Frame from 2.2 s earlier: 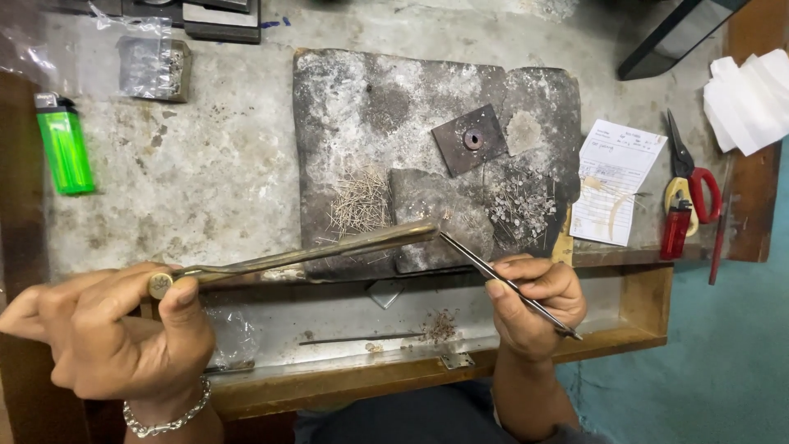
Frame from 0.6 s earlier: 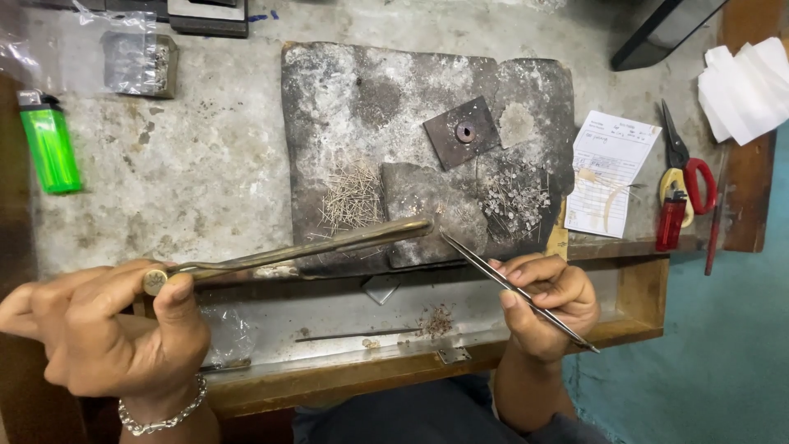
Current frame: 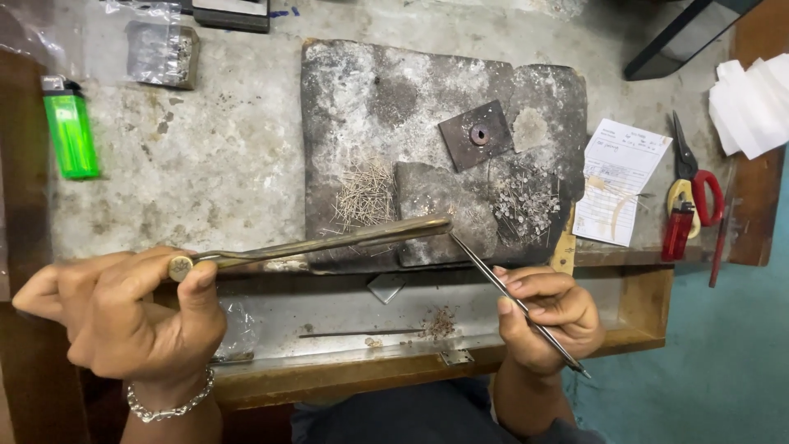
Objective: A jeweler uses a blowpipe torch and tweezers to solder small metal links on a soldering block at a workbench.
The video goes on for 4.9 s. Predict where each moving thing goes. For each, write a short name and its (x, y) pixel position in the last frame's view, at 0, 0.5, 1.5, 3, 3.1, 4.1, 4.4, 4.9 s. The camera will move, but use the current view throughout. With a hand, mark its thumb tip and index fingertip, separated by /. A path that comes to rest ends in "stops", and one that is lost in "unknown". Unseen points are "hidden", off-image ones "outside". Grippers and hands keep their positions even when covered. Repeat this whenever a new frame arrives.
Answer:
steel tweezers: (519, 305) (517, 292) (512, 283) (527, 278) (524, 279) (529, 296) stops
left hand: (206, 260)/(175, 265) (206, 253)/(175, 259) (200, 258)/(180, 263) (189, 258)/(168, 261) (191, 260)/(169, 260) (200, 260)/(176, 263) (202, 259)/(178, 263) (211, 259)/(183, 263)
right hand: (502, 303)/(531, 315) (505, 291)/(537, 303) (499, 283)/(529, 290) (523, 279)/(548, 289) (521, 279)/(546, 289) (518, 297)/(547, 306) stops

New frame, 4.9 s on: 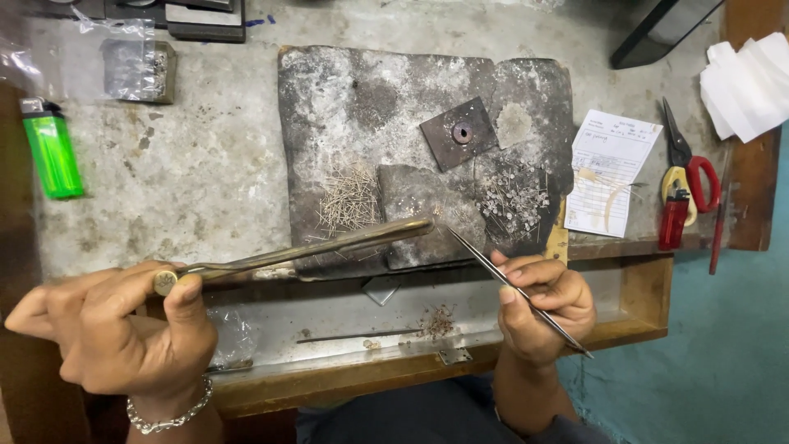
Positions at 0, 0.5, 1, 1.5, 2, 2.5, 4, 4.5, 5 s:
brass blowpipe torch: (296, 253) (296, 245) (301, 245) (302, 246) (295, 255) (296, 252) (300, 245) (287, 240) (275, 226)
steel tweezers: (519, 292) (504, 277) (504, 276) (504, 277) (517, 279) (517, 275) (519, 285) (467, 334) (462, 354)
left hand: (190, 274)/(165, 278) (177, 259)/(164, 274) (191, 268)/(170, 273) (195, 265)/(174, 274) (186, 270)/(163, 276) (186, 270)/(166, 276) (181, 262)/(171, 276) (163, 277)/(144, 278) (134, 284)/(122, 284)
right hand: (508, 291)/(536, 302) (497, 279)/(524, 288) (494, 276)/(523, 285) (493, 276)/(520, 285) (513, 279)/(539, 289) (508, 277)/(537, 284) (512, 287)/(543, 295) (446, 335)/(473, 338) (442, 356)/(464, 358)

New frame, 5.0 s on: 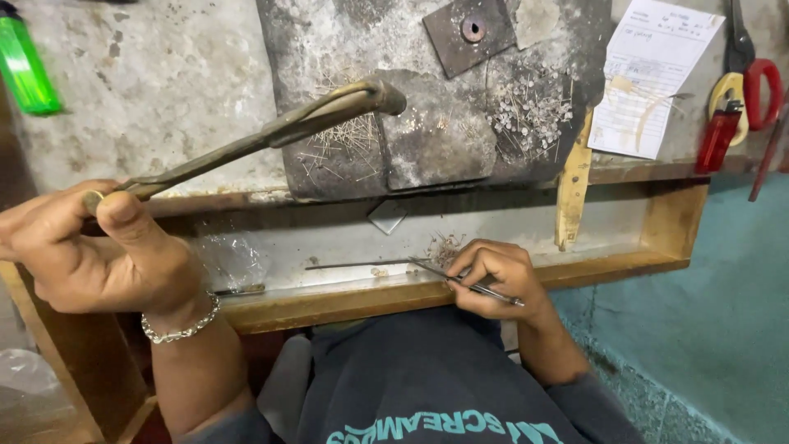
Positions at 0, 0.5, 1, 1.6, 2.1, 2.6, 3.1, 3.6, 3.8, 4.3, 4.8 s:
brass blowpipe torch: (256, 142) (260, 151) (262, 157) (261, 156) (262, 157) (262, 158) (258, 162) (259, 164) (259, 163) (259, 159) (265, 158)
steel tweezers: (466, 282) (467, 269) (471, 249) (455, 267) (451, 278) (464, 272) (499, 271) (486, 262) (506, 277) (434, 299) (502, 238)
small square plate: (387, 216) (387, 216) (378, 210) (369, 206) stops
left hand: (104, 197)/(101, 201) (111, 201)/(104, 204) (115, 208)/(107, 207) (108, 206)/(102, 209) (112, 208)/(104, 210) (113, 208)/(104, 210) (112, 212)/(105, 210) (113, 216)/(110, 209) (110, 216)/(109, 210) (111, 209)/(102, 214) (120, 206)/(108, 212)
right hand: (446, 284)/(467, 286) (446, 269)/(467, 271) (449, 250)/(472, 253) (436, 272)/(457, 271) (436, 287)/(454, 285) (447, 282)/(463, 279) (471, 275)/(492, 274) (468, 268)/(488, 267) (472, 278)/(494, 277) (421, 305)/(436, 304) (481, 221)/(497, 223)

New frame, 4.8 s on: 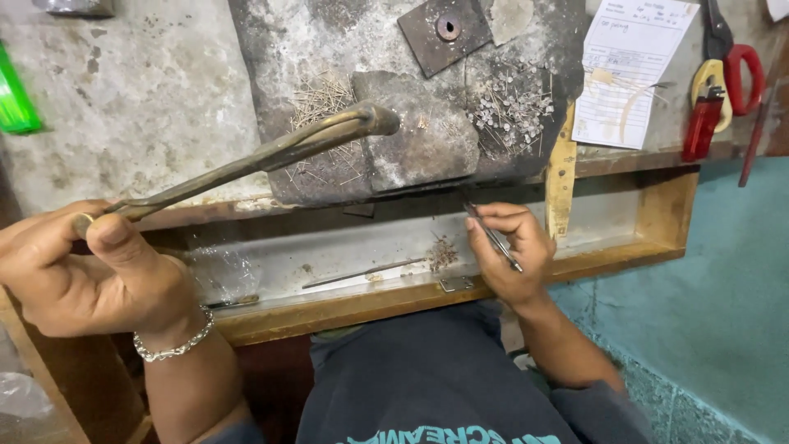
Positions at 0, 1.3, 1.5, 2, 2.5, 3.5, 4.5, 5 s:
brass blowpipe torch: (247, 165) (274, 183) (284, 189) (285, 182) (280, 174) (293, 177) (292, 179) (267, 182)
steel tweezers: (492, 236) (512, 236) (511, 238) (521, 238) (510, 200) (513, 197) (514, 199) (518, 192)
left hand: (98, 219)/(90, 226) (141, 209)/(139, 219) (131, 198)/(137, 225) (163, 203)/(142, 218) (149, 188)/(147, 206) (162, 193)/(150, 208) (164, 194)/(154, 209) (141, 204)/(133, 215)
right hand: (471, 220)/(486, 221) (495, 244)/(526, 247) (490, 243)/(524, 251) (507, 256)/(541, 257) (502, 206)/(537, 211) (504, 203)/(533, 206) (501, 202)/(532, 205) (517, 200)/(550, 203)

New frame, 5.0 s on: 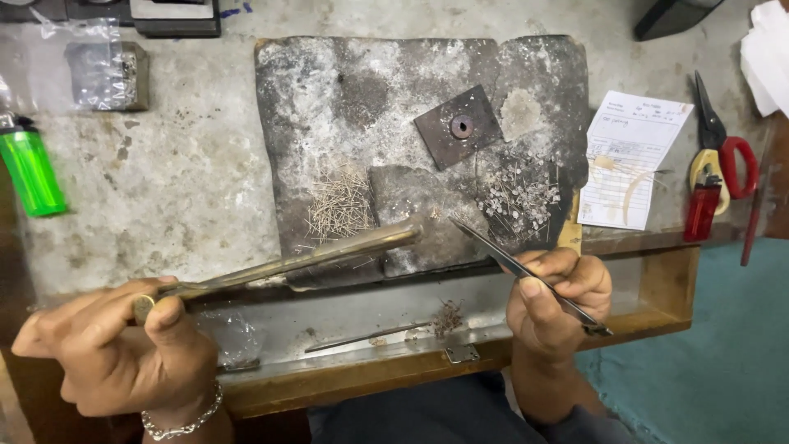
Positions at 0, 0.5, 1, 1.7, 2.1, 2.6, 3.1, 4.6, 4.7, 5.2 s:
brass blowpipe torch: (284, 265) (290, 262) (288, 265) (289, 266) (277, 263) (276, 270) (273, 273) (277, 278) stops
steel tweezers: (530, 276) (528, 279) (527, 275) (545, 284) (540, 303) (578, 289) (569, 279) (528, 305) (536, 305) (566, 289)
left hand: (158, 298)/(147, 301) (161, 300)/(144, 305) (155, 307)/(137, 310) (157, 310)/(138, 307) (145, 318)/(123, 314) (138, 324)/(126, 321) (137, 327)/(127, 325) (134, 329)/(117, 327) (134, 329)/(119, 323) (140, 328)/(121, 317)
right hand: (529, 283)/(563, 291) (519, 282)/(555, 291) (519, 281)/(555, 286) (537, 292)/(575, 297) (537, 307)/(571, 318) (580, 292)/(606, 301) (567, 277)/(594, 282) (531, 306)/(551, 314) (540, 305)/(560, 313) (576, 293)/(592, 303)

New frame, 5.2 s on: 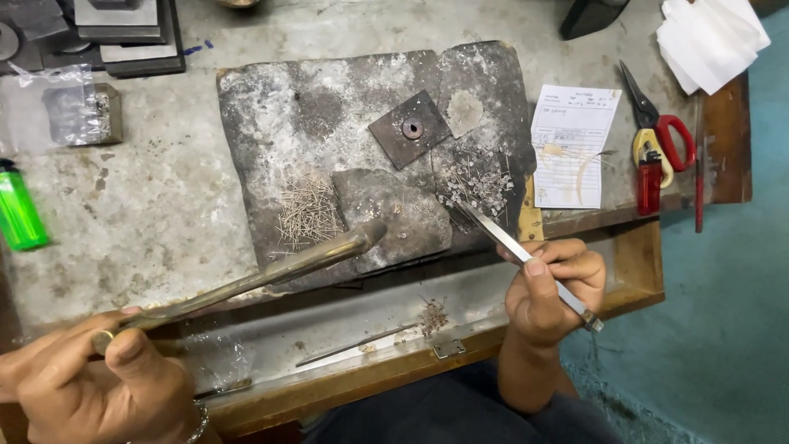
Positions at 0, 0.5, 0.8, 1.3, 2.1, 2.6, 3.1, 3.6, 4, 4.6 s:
steel tweezers: (528, 263) (526, 260) (526, 262) (518, 267) (479, 290) (477, 294) (470, 292) (471, 296) (473, 294) (465, 299)
right hand: (536, 264)/(552, 272) (528, 258)/(542, 270) (524, 257)/(537, 269) (518, 269)/(540, 278) (473, 299)/(507, 302) (469, 304)/(505, 308) (466, 301)/(498, 308) (465, 306)/(497, 309) (466, 302)/(498, 308) (459, 308)/(480, 326)

